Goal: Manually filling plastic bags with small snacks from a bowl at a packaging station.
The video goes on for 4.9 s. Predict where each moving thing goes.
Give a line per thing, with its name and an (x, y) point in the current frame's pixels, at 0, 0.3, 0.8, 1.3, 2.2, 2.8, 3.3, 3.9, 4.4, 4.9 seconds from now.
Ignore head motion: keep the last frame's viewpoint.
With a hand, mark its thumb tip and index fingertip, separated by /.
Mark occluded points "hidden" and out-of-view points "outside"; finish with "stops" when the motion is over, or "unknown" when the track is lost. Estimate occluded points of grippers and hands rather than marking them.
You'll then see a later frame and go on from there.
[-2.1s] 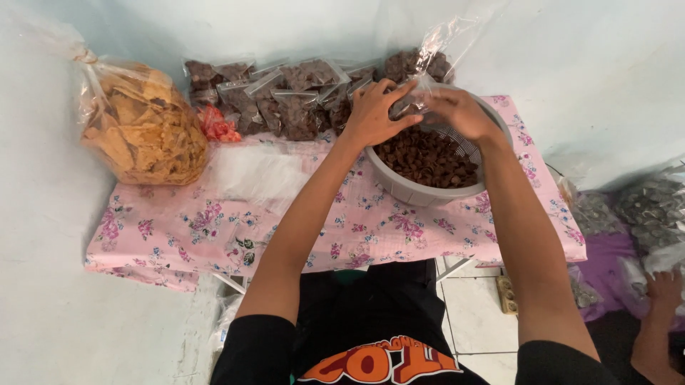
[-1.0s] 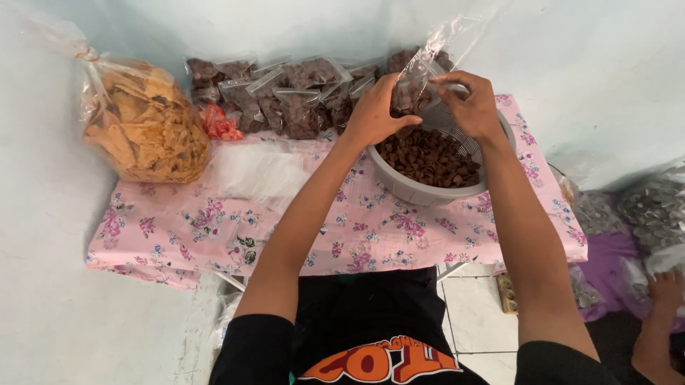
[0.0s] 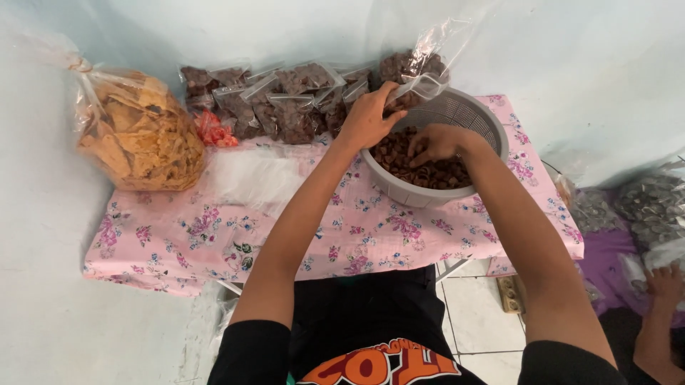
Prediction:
small clear zip bag of brown snacks: (415, 89) (412, 91) (409, 97) (409, 95) (411, 105) (411, 102) (411, 102) (409, 104) (407, 104) (409, 90)
left hand: (404, 113)/(399, 89) (403, 113)/(398, 85) (406, 120)/(397, 83) (409, 123)/(400, 86) (414, 134)/(401, 103) (417, 130)/(403, 93) (417, 132)/(406, 94) (416, 131)/(403, 93) (416, 131)/(406, 91) (415, 119)/(396, 84)
right hand: (407, 163)/(409, 154) (409, 150)/(410, 141) (431, 102)/(435, 94) (446, 80)/(448, 79) (441, 82)/(436, 79) (441, 75)/(431, 85) (442, 87)/(430, 87) (439, 81)/(436, 87) (427, 89)/(413, 84) (468, 70)/(464, 66)

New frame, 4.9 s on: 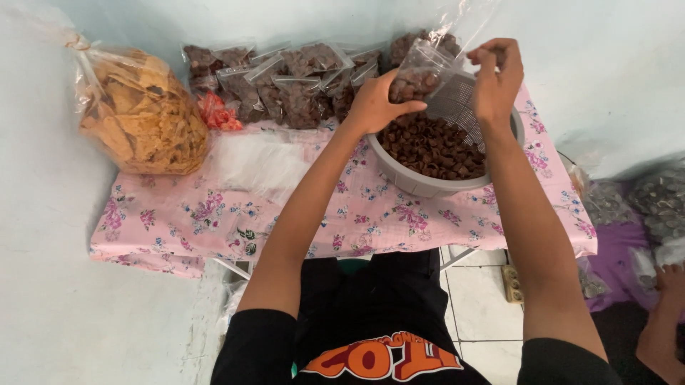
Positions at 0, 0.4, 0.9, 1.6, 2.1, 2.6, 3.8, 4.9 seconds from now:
left hand: (426, 106)/(407, 67) (425, 106)/(408, 66) (424, 105)/(410, 76) (418, 108)/(416, 74) (419, 109)/(413, 83) (419, 105)/(412, 74) (422, 97)/(404, 66) (414, 95)/(412, 74)
right hand: (486, 52)/(482, 48) (419, 158)/(414, 138) (425, 147)/(421, 141) (465, 52)/(466, 50) (446, 64)/(442, 67) (463, 56)/(452, 66) (428, 128)/(428, 119) (427, 148)/(419, 145)

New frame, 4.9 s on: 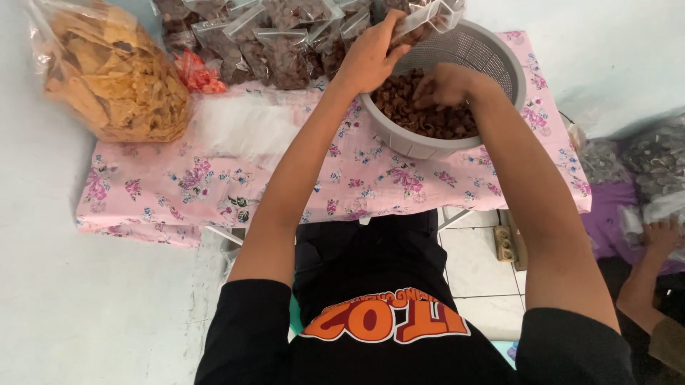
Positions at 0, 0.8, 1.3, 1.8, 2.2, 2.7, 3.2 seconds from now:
small clear zip bag of brown snacks: (424, 18) (414, 26) (412, 23) (377, 37) (409, 14) (417, 2) (403, 1)
gray plastic colander bowl: (442, 91) (442, 91) (442, 91) (412, 72) (438, 84) (439, 78) (439, 78)
handful of brown snack pieces: hidden hidden (425, 72) (458, 5) (485, 21) outside outside
left hand: (408, 46)/(406, 20) (412, 52)/(400, 26) (412, 55)/(399, 15) (380, 63)/(369, 22) (412, 46)/(403, 18) (417, 34)/(417, 6) (410, 24)/outside
right hand: (422, 105)/(413, 102) (394, 120)/(394, 99) (413, 85)/(412, 90) (431, 9)/(427, 9) (457, 32)/(457, 24) outside outside

